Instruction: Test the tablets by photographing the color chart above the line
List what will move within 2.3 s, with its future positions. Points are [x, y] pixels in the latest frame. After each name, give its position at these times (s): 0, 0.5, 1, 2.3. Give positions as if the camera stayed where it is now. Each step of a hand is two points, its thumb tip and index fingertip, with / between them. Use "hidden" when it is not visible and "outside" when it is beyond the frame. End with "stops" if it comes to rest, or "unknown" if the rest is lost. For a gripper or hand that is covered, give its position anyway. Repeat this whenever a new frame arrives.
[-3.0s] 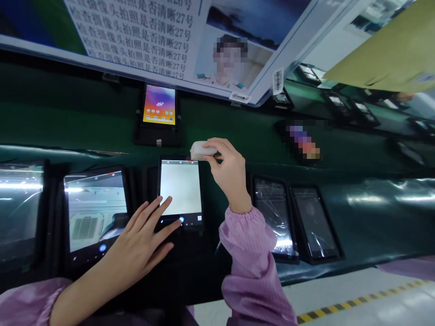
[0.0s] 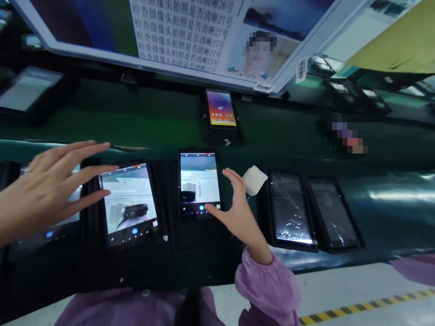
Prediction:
left hand: [104, 184]/[122, 164] [144, 175]/[154, 167] [145, 171]/[148, 164] [142, 173]/[149, 171]
right hand: [207, 200]/[222, 170] [211, 163]/[216, 153] [218, 161]/[216, 155] [215, 166]/[215, 161]

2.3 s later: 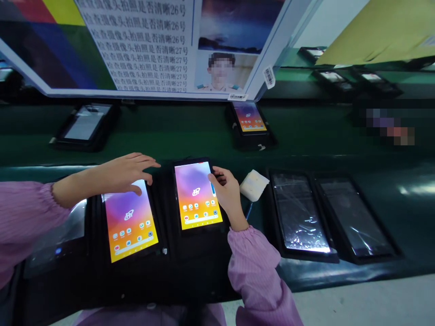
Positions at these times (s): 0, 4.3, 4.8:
black tablet: [198, 195] [187, 213] [187, 213]
black tablet in tray: [129, 220] [22, 129] [22, 129]
black tablet in tray: [87, 123] [153, 133] [97, 169]
left hand: [141, 187]/[147, 185] [139, 136]/[140, 142] [66, 215]/[83, 194]
right hand: [210, 174]/[211, 169] [218, 271]/[211, 261] [225, 260]/[221, 235]

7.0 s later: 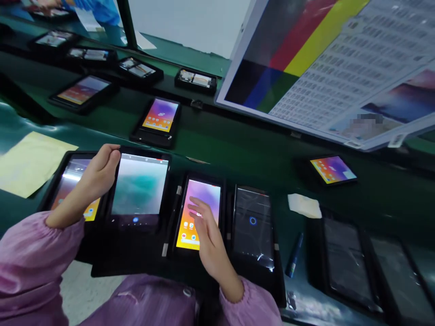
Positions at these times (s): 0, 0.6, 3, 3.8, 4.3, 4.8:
black tablet: [138, 191] [284, 224] [134, 207] [138, 209] stops
black tablet: [76, 186] [76, 186] [88, 190] [88, 189] [77, 189] [96, 190]
left hand: [117, 151]/[122, 151] [204, 230]/[204, 163] [78, 152]/[76, 151] [81, 151]/[79, 156] [63, 149]/[72, 150] [27, 117]/[12, 62]
right hand: [197, 215]/[189, 201] [297, 249]/[265, 209] [154, 198]/[156, 189] [146, 204]/[148, 184] [170, 199]/[165, 187] [164, 231]/[152, 201]

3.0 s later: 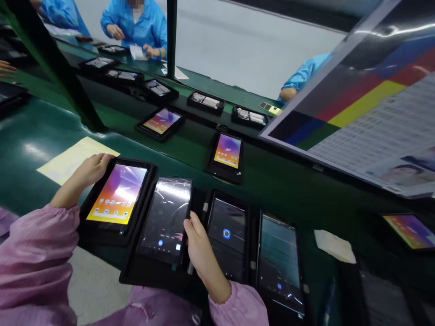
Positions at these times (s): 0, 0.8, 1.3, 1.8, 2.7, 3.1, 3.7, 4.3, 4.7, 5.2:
black tablet: [118, 195] [118, 193] [115, 193] [166, 208] [259, 249] [217, 257] [209, 280] [208, 285] [209, 287] [205, 287]
left hand: [119, 159]/[116, 158] [122, 159]/[117, 163] [114, 157]/[117, 158] [140, 142]/[140, 105] [272, 183]/[264, 166] [214, 267]/[204, 211] [201, 277]/[189, 228] [189, 272]/[186, 231] [195, 258]/[194, 231] [186, 271]/[188, 236]
right hand: [184, 214]/[182, 204] [185, 220]/[184, 200] [209, 219]/[203, 206] [215, 251]/[196, 219] [272, 284]/[259, 238] unknown

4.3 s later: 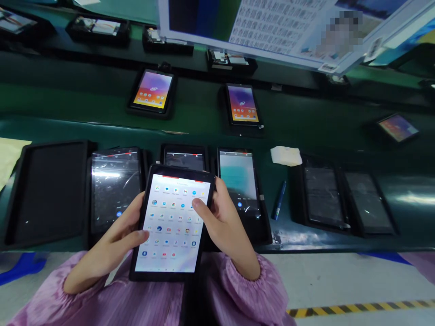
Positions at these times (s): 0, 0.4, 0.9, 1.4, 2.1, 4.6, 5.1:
black tablet: [173, 225] [173, 226] [173, 227] [172, 229] [171, 228] [34, 182] [34, 182]
left hand: [147, 222]/[146, 190] [149, 210]/[153, 187] [145, 223]/[150, 193] [142, 223]/[146, 194] [144, 224]/[146, 195] [88, 233]/[98, 217] [112, 238]/[114, 219]
right hand: [193, 196]/[199, 173] [193, 196]/[197, 174] [186, 221]/[202, 175] [200, 203]/[197, 182] [192, 219]/[195, 202] unknown

